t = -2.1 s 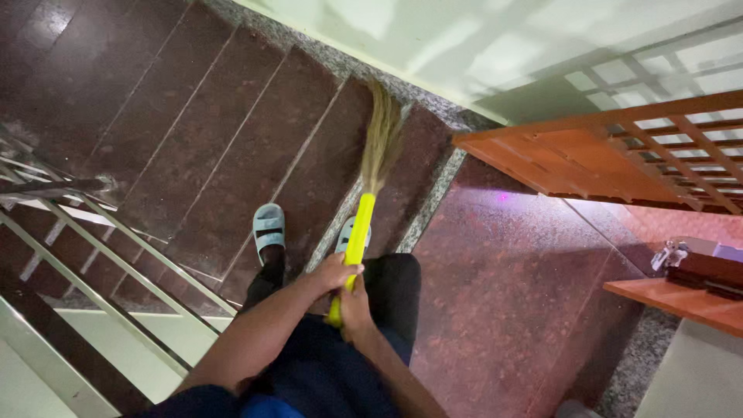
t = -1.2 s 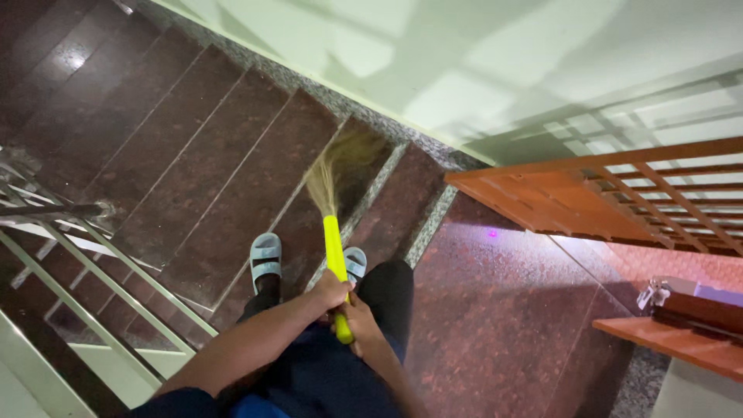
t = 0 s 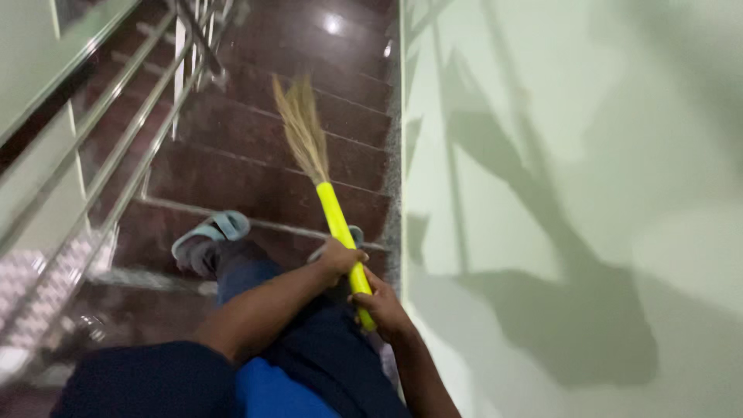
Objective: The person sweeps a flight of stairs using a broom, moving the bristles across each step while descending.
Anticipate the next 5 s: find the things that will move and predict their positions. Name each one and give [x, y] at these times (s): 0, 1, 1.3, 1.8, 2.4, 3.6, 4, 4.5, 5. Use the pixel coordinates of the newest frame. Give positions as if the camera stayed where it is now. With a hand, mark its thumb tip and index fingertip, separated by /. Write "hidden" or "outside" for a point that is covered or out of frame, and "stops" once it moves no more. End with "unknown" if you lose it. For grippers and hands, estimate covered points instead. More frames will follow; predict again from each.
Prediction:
grass broom with yellow handle: [327, 194] [230, 289] [222, 290] [270, 284] [271, 297] [278, 344] [258, 323] [258, 341] [254, 359]
left hand: [364, 257]/[347, 248] [307, 279]/[283, 285] [315, 278]/[280, 293] [350, 273]/[332, 277] [357, 275]/[336, 284] [329, 293]/[311, 321] [332, 289]/[301, 298] [315, 295]/[295, 305] [290, 309]/[280, 331]
right hand: [354, 297]/[354, 267] [315, 330]/[300, 316] [331, 334]/[307, 307] [357, 313]/[346, 301] [376, 316]/[365, 310] [387, 355]/[361, 332] [396, 347]/[366, 311] [380, 360]/[345, 336] [375, 355]/[339, 329]

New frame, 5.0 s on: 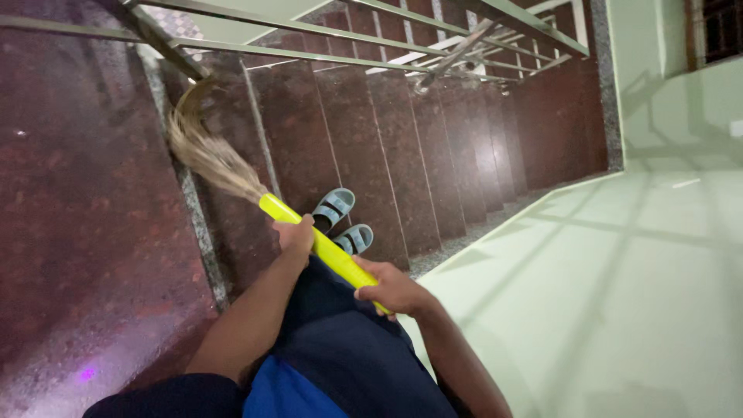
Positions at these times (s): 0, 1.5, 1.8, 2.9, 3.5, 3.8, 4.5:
grass broom with yellow handle: [268, 202] [395, 177] [366, 140] [399, 127] [410, 201] [399, 187] [413, 173]
left hand: [310, 217]/[281, 221] [400, 242]/[387, 223] [381, 204]/[369, 192] [387, 200]/[386, 187] [408, 260]/[403, 254] [397, 264]/[386, 245] [396, 247]/[388, 227]
right hand: [358, 297]/[351, 256] [380, 272]/[389, 255] [378, 213]/[381, 204] [387, 189]/[391, 191] [397, 267]/[406, 264] [386, 280]/[399, 267] [386, 252]/[395, 243]

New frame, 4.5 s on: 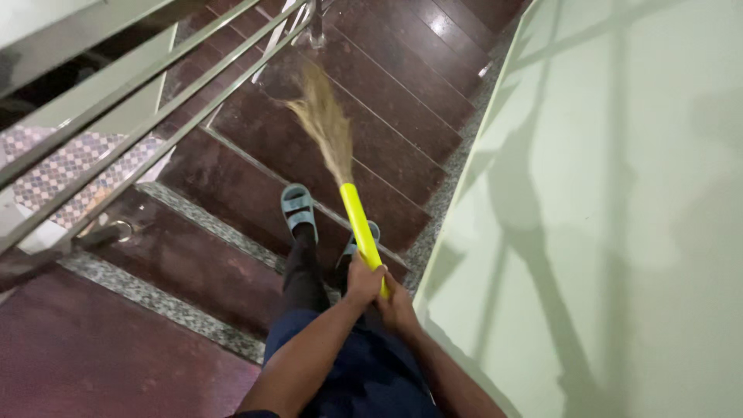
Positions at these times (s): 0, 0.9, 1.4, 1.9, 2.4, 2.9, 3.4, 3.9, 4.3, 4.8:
grass broom with yellow handle: [348, 189] [349, 139] [334, 121] [331, 100] [362, 84] [328, 93] [394, 125] [331, 93] [381, 120] [422, 177]
left hand: [385, 267]/[366, 252] [361, 209]/[347, 196] [370, 156]/[365, 160] [375, 148]/[367, 147] [372, 146]/[364, 140] [352, 143]/[345, 147] [371, 170]/[373, 157] [351, 160]/[325, 144] [373, 173]/[357, 161] [389, 207]/[388, 198]
right hand: [375, 291]/[379, 270] [332, 220]/[336, 222] [365, 172]/[371, 168] [373, 160]/[376, 150] [361, 148]/[368, 142] [342, 141]/[346, 149] [345, 160]/[352, 162] [340, 142]/[337, 141] [366, 162]/[363, 163] [383, 184]/[384, 186]

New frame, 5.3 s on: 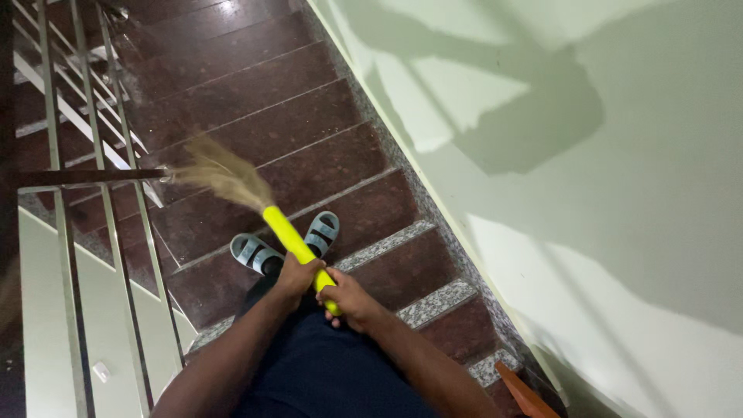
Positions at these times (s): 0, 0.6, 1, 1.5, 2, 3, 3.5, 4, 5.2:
grass broom with yellow handle: [272, 215] [382, 195] [392, 184] [326, 204] [267, 230] [331, 222] [306, 202] [274, 174] [299, 260]
left hand: [321, 263]/[308, 262] [383, 257]/[384, 257] [357, 256]/[349, 247] [301, 279]/[300, 266] [273, 291]/[270, 286] [299, 289]/[296, 280] [294, 262]/[292, 257] [260, 215]/[256, 218] [247, 299]/[266, 287]
right hand: [318, 295]/[314, 276] [393, 247]/[388, 246] [380, 260]/[386, 249] [362, 273]/[360, 268] [242, 329]/[241, 320] [274, 301]/[281, 289] [265, 297]/[276, 282] [218, 249]/[235, 234] [170, 310]/[213, 312]

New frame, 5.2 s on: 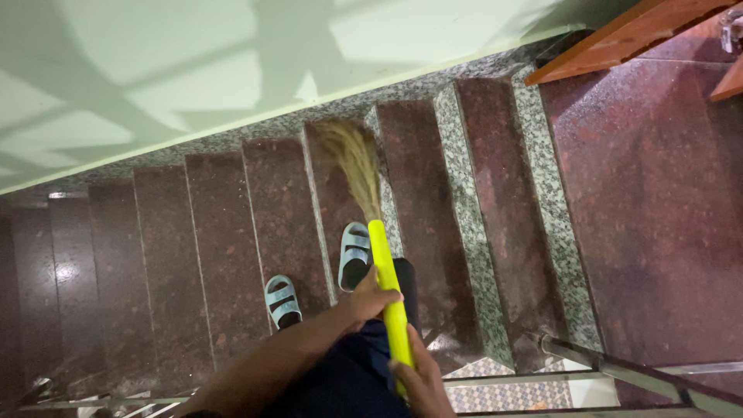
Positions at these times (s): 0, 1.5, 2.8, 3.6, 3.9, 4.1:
grass broom with yellow handle: [377, 233] [376, 248] [389, 284] [405, 292] [357, 297] [380, 291]
left hand: [402, 294]/[394, 275] [417, 305]/[413, 283] [395, 337]/[412, 312] [415, 350]/[427, 333] [390, 355]/[397, 337] [402, 362]/[416, 338]
right hand: [394, 367]/[406, 328] [422, 408]/[438, 361] [430, 389]/[436, 376] outside/[430, 409] outside/[441, 411] outside

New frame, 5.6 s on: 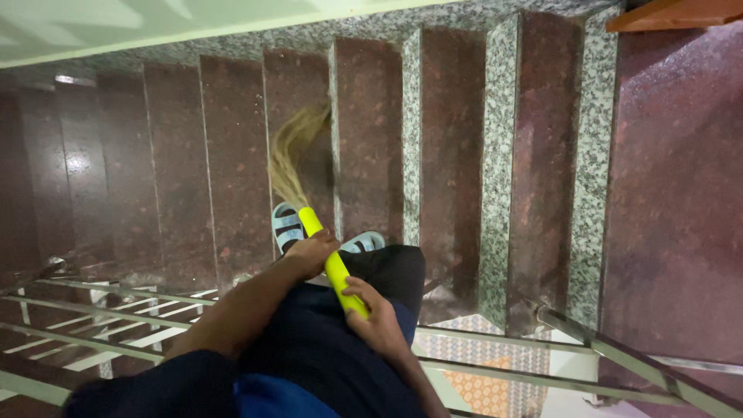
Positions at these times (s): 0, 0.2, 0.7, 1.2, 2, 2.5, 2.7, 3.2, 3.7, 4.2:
grass broom with yellow handle: [308, 216] [304, 207] [328, 234] [339, 202] [331, 165] [295, 165] [303, 170] [246, 177] [192, 128] [210, 78]
left hand: [327, 261]/[336, 250] [334, 264]/[347, 243] [346, 279]/[355, 269] [353, 274]/[373, 245] [339, 243]/[353, 215] [339, 234]/[345, 215] [344, 239]/[343, 218] [318, 225]/[306, 204] [279, 171]/[259, 145] [262, 115]/[246, 108]
right hand: [349, 311]/[346, 293] [373, 316]/[366, 299] [355, 316]/[353, 301] [375, 317]/[369, 301] [343, 264]/[339, 249] [347, 273]/[338, 261] [340, 275]/[332, 261] [305, 257]/[298, 251] [270, 213]/[249, 199] [243, 126]/[222, 100]

